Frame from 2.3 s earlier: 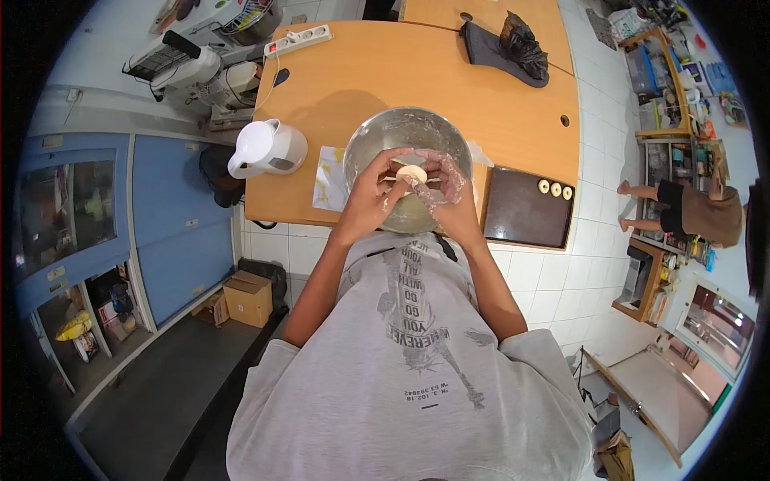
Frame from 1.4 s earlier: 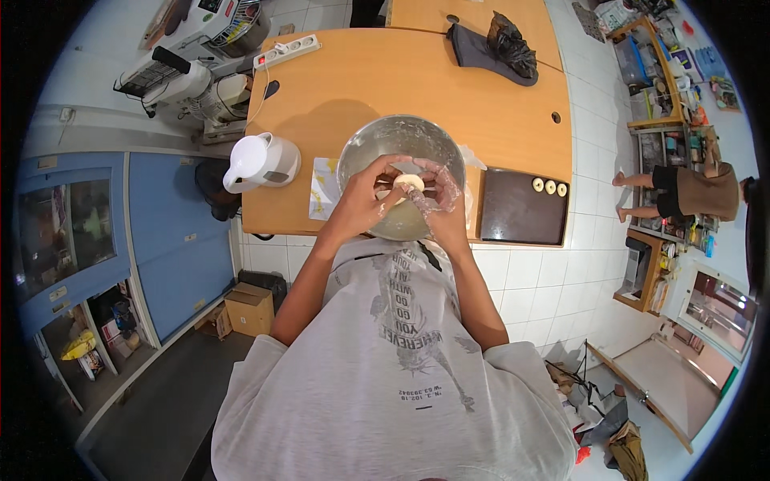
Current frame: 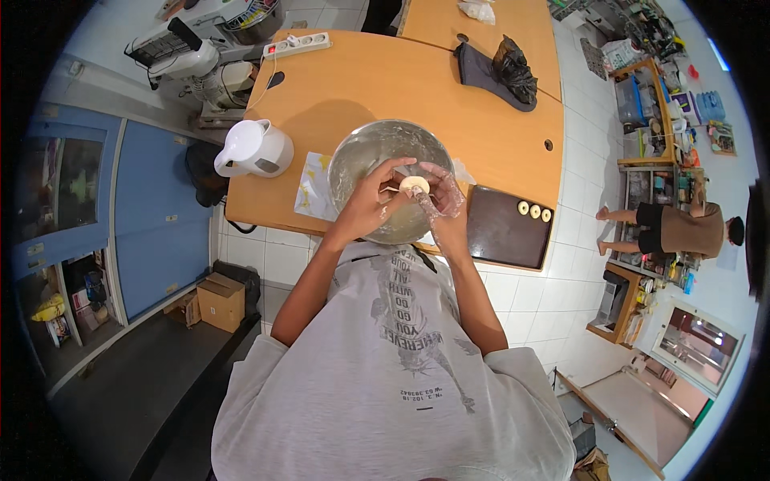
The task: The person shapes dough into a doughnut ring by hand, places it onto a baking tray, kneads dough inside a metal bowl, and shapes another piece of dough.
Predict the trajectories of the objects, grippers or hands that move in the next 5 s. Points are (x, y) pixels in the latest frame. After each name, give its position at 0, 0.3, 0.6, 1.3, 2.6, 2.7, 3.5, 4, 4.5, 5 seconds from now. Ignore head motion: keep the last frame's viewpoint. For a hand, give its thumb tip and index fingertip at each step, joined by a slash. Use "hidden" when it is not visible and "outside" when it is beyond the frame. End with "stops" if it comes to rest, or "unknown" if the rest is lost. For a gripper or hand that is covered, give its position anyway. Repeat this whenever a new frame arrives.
left hand: (411, 195)/(415, 160) (408, 190)/(411, 160) (406, 189)/(410, 161) (404, 188)/(406, 160) (401, 183)/(405, 147) stops

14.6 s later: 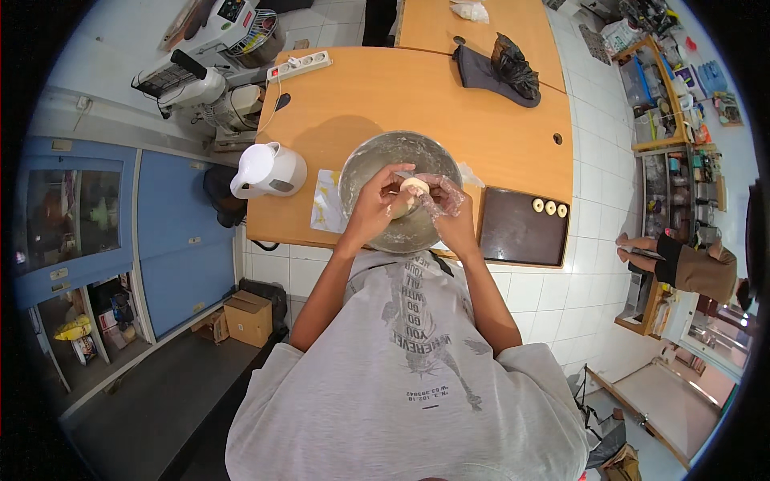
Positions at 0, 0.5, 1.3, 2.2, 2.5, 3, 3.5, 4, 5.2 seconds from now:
left hand: (413, 190)/(414, 169) (414, 191)/(416, 169) (409, 187)/(413, 168) (406, 175)/(412, 164) (409, 181)/(413, 165) (413, 184)/(417, 163) (412, 187)/(414, 164) (405, 180)/(411, 166) (403, 177)/(409, 175)

